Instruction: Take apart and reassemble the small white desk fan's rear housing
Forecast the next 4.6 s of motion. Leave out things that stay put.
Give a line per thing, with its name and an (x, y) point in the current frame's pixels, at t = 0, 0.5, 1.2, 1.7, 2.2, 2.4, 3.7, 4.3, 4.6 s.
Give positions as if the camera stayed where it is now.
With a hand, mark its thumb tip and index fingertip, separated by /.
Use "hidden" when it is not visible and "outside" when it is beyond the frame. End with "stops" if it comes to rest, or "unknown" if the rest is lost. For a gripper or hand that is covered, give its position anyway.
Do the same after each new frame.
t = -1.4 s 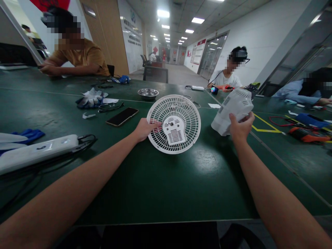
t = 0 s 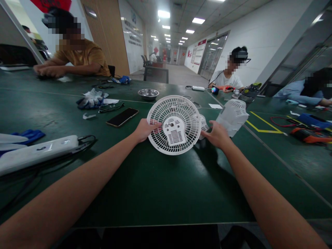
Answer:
white round fan grille with motor: (174, 125) (174, 125) (174, 125) (173, 122) (171, 125) (177, 124) (171, 137) (171, 141) (169, 146)
white vented motor housing cover: (203, 126) (203, 128) (204, 124) (203, 123) (203, 123) (203, 123) (199, 117) (178, 123) (176, 126)
left hand: (162, 124)/(161, 124) (162, 124)/(161, 124) (162, 124)/(161, 124) (160, 117)/(158, 118) (161, 116)/(160, 119) (159, 114)/(158, 122) (160, 122)/(160, 119) (168, 132)/(170, 119) (170, 137)/(171, 127)
right hand: (200, 130)/(209, 123) (222, 123)/(240, 116) (195, 131)/(203, 115) (187, 124)/(176, 127) (186, 127)/(184, 121) (191, 122)/(193, 117) (205, 117)/(202, 117) (183, 134)/(188, 114) (181, 137)/(184, 116)

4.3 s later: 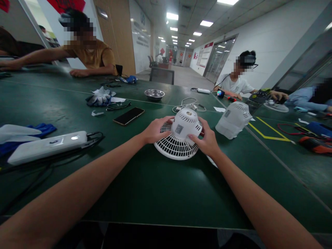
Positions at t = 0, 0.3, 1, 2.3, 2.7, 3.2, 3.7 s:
white vented motor housing cover: (186, 125) (184, 128) (184, 128) (184, 132) stops
left hand: (174, 133)/(176, 121) (176, 138)/(177, 128) (177, 139)/(177, 129) (181, 150)/(182, 116) stops
right hand: (189, 136)/(195, 117) (187, 139)/(191, 118) (187, 140)/(190, 119) (189, 149)/(189, 121) stops

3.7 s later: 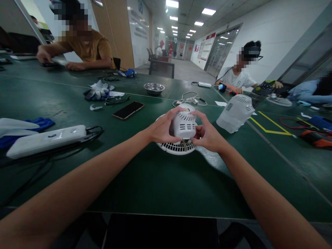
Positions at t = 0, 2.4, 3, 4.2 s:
white round fan grille with motor: (176, 142) (179, 121) (172, 117) (173, 117)
stack of white motor housing covers: (236, 113) (236, 113) (238, 112) (222, 105)
white vented motor housing cover: (184, 124) hidden (211, 123) (211, 123)
left hand: (180, 142)/(184, 109) (167, 115)/(164, 115) (162, 114)/(159, 113) (162, 114)/(159, 113)

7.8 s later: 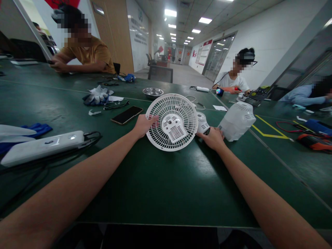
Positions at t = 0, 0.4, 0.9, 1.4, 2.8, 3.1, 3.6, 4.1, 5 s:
white round fan grille with motor: (172, 122) (171, 122) (181, 124) (167, 138) (169, 142) (169, 144) (169, 146) (169, 145) (174, 145)
white vented motor housing cover: (202, 124) (202, 122) (202, 122) (202, 122) (181, 123) (180, 123) (181, 125) stops
left hand: (159, 116)/(157, 118) (155, 110)/(155, 118) (147, 104)/(157, 114) (159, 121)/(163, 122) (162, 119)/(164, 116) (171, 132)/(173, 123) (174, 135)/(175, 127) (172, 135)/(174, 127) (177, 143)/(178, 109)
right hand: (198, 131)/(207, 127) (190, 127)/(182, 133) (194, 127)/(190, 128) (185, 135)/(188, 124) (184, 138)/(190, 116) (184, 137)/(190, 115) (185, 138)/(189, 114) (183, 136)/(187, 113) (183, 143)/(185, 116)

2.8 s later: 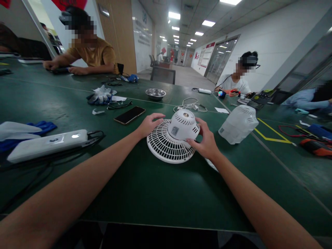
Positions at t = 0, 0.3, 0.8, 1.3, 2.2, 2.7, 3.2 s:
left hand: (164, 120)/(166, 117) (174, 133)/(176, 124) (176, 136)/(177, 129) (174, 136)/(177, 128) (179, 145)/(181, 111) (177, 145)/(182, 113) (174, 148)/(181, 112)
right hand: (186, 140)/(193, 118) (186, 139)/(192, 117) (187, 139)/(192, 116) (185, 138)/(190, 115) (185, 145)/(188, 117) stops

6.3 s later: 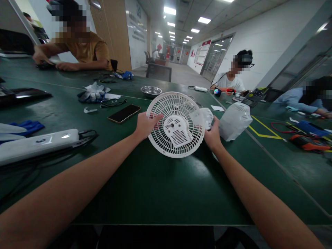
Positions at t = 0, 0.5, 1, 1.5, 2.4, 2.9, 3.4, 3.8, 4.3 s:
white round fan grille with motor: (175, 124) (168, 121) stops
stack of white motor housing covers: (235, 121) (235, 121) (233, 118) (243, 106) (238, 112) (236, 115) (233, 119) stops
white vented motor housing cover: hidden hidden hidden hidden hidden (244, 106) (246, 105) (205, 114) (201, 126)
left hand: (163, 115)/(159, 118) (156, 114)/(154, 116) stops

